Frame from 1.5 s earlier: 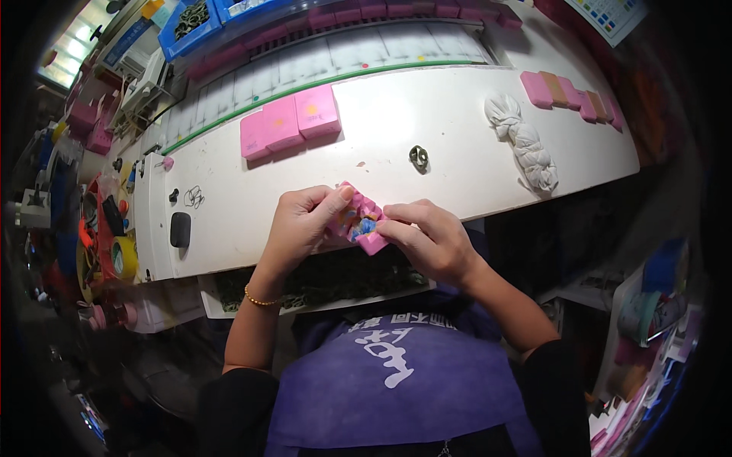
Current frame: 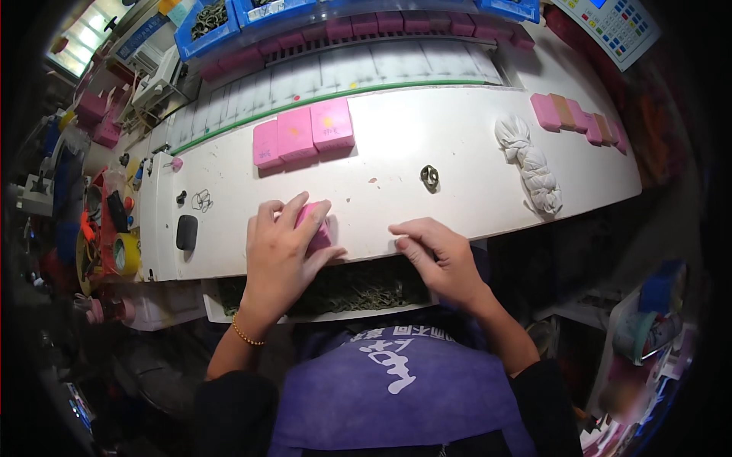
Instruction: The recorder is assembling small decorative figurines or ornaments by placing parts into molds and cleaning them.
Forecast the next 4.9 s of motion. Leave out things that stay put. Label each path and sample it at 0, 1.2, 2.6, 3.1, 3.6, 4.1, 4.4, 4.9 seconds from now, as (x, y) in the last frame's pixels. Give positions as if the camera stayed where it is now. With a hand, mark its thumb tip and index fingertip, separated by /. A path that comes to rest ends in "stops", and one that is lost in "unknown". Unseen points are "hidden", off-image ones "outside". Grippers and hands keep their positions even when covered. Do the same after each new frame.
pink rubber mold: (315, 226) (316, 260) (335, 272) (333, 275) (338, 268) (324, 281) (329, 276) (284, 238)
left hand: (324, 247)/(323, 201) (348, 274)/(314, 226) (335, 267)/(339, 243) (334, 217)/(341, 233) (380, 266)/(363, 229) (362, 273)/(354, 235) (367, 274)/(356, 245) (313, 239)/(299, 198)
right hand: (406, 241)/(397, 229) (379, 222)/(360, 203) (394, 250)/(387, 232) (394, 257)/(391, 217) (380, 253)/(382, 218) (373, 278)/(370, 228) (403, 263)/(415, 227) (330, 218)/(346, 167)

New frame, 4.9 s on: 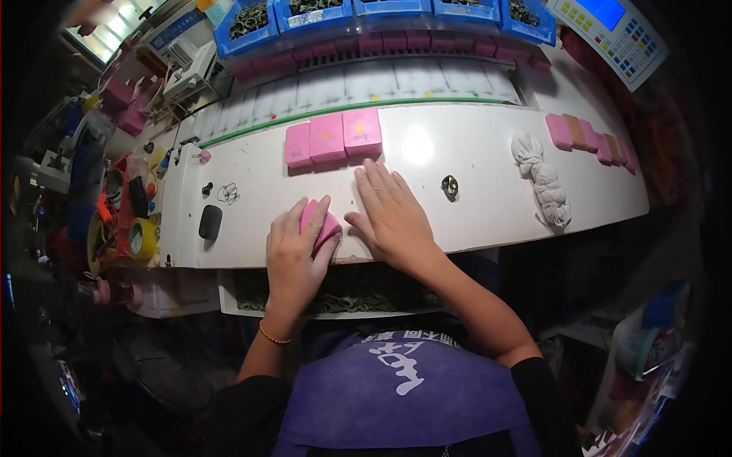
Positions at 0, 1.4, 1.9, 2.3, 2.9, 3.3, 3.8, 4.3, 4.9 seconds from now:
pink rubber mold: (320, 224) (250, 84) (250, 84) (250, 84) (250, 84) (250, 84) (250, 84) hidden hidden
dark green wax ring: (451, 186) (448, 182) (419, 226) (431, 224) (426, 223) (429, 230) (434, 234) (443, 234) (444, 233)
left hand: (333, 240)/(323, 199) (337, 184)/(327, 163) (429, 243)/(427, 213) (419, 246)/(419, 225) (414, 243)/(415, 235) (411, 233)/(419, 232) (412, 240)/(416, 234) (416, 246)/(421, 236) (416, 247)/(420, 239)
right hand: (351, 220)/(368, 174) (445, 206)/(448, 192) (433, 234)/(434, 218) (435, 230)/(441, 214) (431, 235)/(415, 213) (426, 242)/(421, 218) (433, 247)/(432, 222) (438, 243)/(437, 224) (436, 244)/(437, 228)

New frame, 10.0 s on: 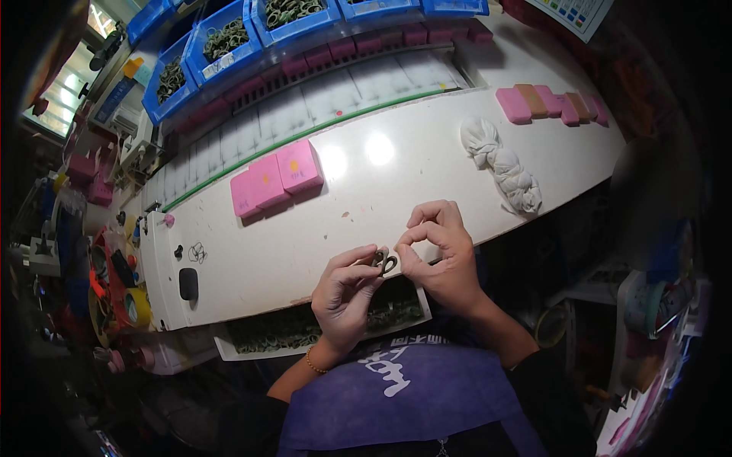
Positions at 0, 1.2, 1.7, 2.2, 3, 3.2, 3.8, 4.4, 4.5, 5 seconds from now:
pink rubber mold with yellow mark: (299, 167) (299, 167) (299, 167) (352, 185) (359, 220) (353, 224) (364, 239) (366, 245) stops
left hand: (379, 277)/(376, 269) outside (257, 58)/(251, 37) (365, 213)/(351, 161) (387, 304)/(381, 292) (376, 315)/(372, 311) (382, 253)/(356, 219) (383, 260)/(361, 224) stops
right hand: (401, 251)/(404, 246) (422, 216)/(415, 212) (426, 203)/(412, 198) (393, 205)/(394, 168) (373, 244)/(368, 193) (356, 256)/(348, 200) (381, 260)/(373, 216) (383, 266)/(375, 225) (383, 265)/(375, 224) (386, 267)/(377, 232)

